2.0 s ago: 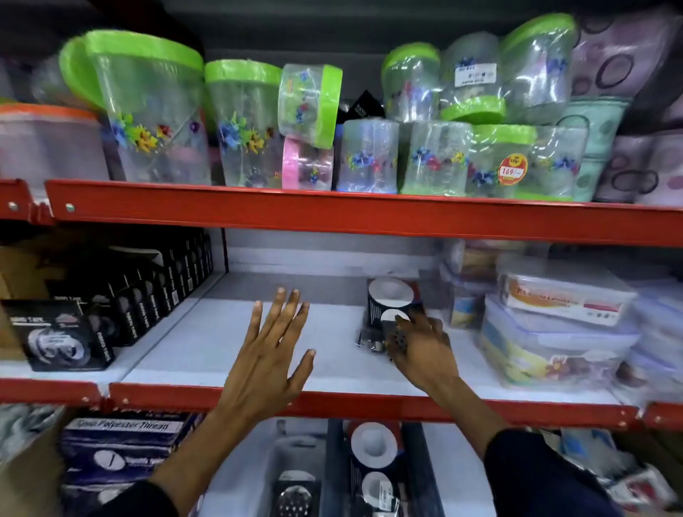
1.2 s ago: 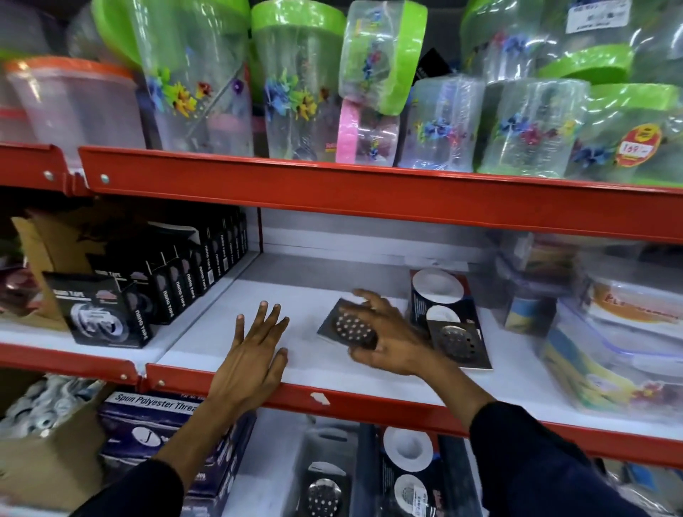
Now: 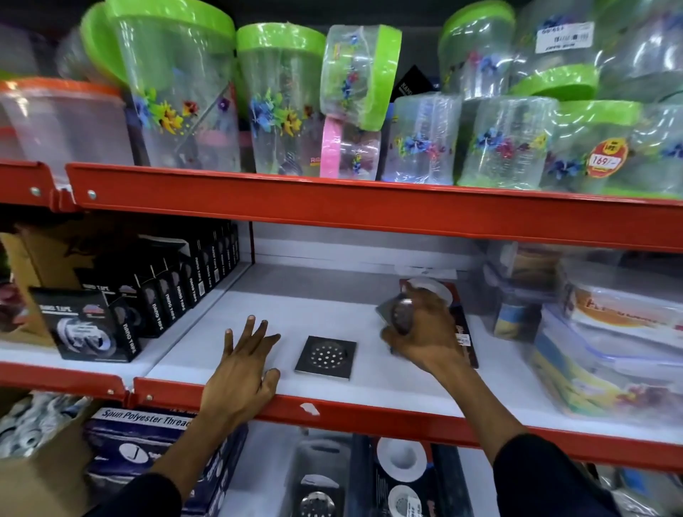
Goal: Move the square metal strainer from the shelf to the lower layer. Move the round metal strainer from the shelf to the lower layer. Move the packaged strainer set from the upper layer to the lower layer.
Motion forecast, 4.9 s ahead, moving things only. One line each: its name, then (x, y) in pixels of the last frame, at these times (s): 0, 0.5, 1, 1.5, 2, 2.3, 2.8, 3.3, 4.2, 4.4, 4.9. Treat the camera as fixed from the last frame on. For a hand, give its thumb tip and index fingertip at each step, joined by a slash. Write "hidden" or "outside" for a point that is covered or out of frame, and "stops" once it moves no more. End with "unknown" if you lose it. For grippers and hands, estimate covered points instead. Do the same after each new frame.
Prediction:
metal strainer with round cup: (401, 313) (320, 354) (334, 357) (334, 357) (334, 357) (334, 357) (322, 354) (330, 406) (308, 515) stops
packaged white strainer set with header: (440, 318) (440, 318) (440, 318) (432, 318) (441, 346) stops
left hand: (272, 369)/(276, 334) (269, 370)/(276, 332) (305, 362)/(306, 319) (410, 369)/(404, 336) (436, 401)/(418, 357) (358, 354)/(351, 315) (278, 349)/(275, 319) (276, 358)/(272, 331) (273, 362)/(270, 337) stops
right hand: (382, 332)/(405, 285) (316, 375)/(308, 326) (381, 337)/(405, 296) (457, 372)/(456, 342) (488, 407)/(476, 395) (417, 365)/(409, 326) (318, 378)/(326, 333) (325, 454)/(329, 365) outside/(306, 485) (302, 507)/(290, 470) (317, 384)/(320, 332)

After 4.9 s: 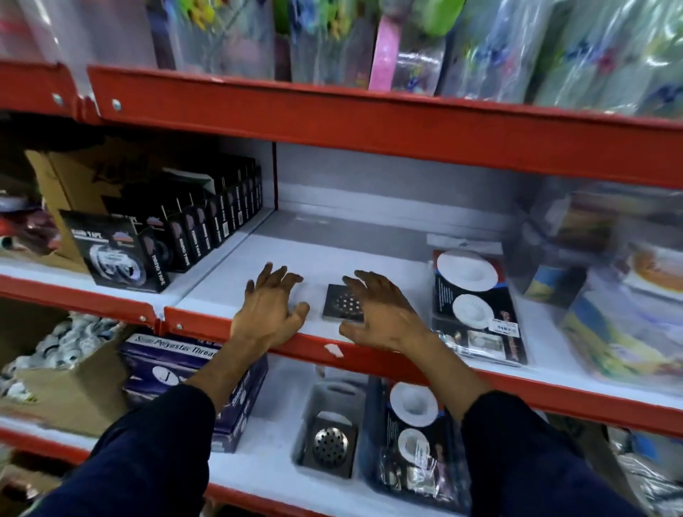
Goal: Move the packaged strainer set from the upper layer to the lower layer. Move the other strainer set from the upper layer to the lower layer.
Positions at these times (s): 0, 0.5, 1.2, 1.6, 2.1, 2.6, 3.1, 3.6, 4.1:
square perforated metal strainer: (345, 304) (351, 300) (338, 433) (323, 441) (331, 446) stops
packaged white strainer set with header: (472, 301) (472, 301) (472, 301) (472, 301) (472, 301) (472, 301) (472, 301) (463, 355) (434, 492)
left hand: (303, 305)/(298, 278) (301, 302)/(296, 278) (298, 305)/(297, 282) (297, 305)/(297, 281) (298, 307)/(298, 285) (373, 307)/(378, 281) (451, 336)/(434, 300) (411, 446)/(409, 408) outside
right hand: (342, 327)/(346, 278) (343, 333)/(353, 274) (330, 463)/(340, 403) (320, 462)/(327, 414) (349, 356)/(347, 321) (443, 310)/(466, 269) (513, 343)/(528, 327) (520, 459)/(512, 419) outside

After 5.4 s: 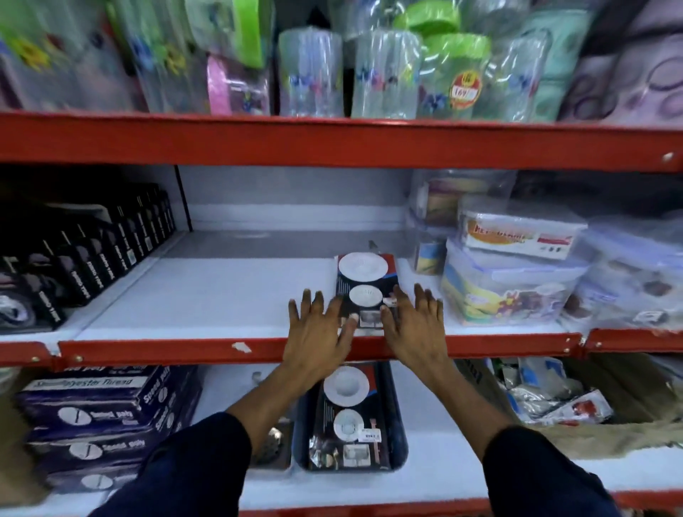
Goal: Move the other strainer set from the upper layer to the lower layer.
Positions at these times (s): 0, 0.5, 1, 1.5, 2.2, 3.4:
packaged white strainer set: (365, 289) (373, 281) (364, 369) (357, 459) (347, 415) (347, 415)
small gray plastic tray: (272, 442) (272, 442) (272, 442) (272, 442) (268, 425) (264, 446)
left hand: (350, 318)/(336, 298) (340, 301)/(331, 289) (318, 428)/(312, 410) outside/(312, 503) (279, 422)/(291, 409) (264, 495)/(277, 495)
right hand: (389, 310)/(400, 290) (407, 302)/(417, 287) (405, 431)/(412, 413) outside/(395, 502) (371, 442)/(367, 417) (349, 488)/(338, 491)

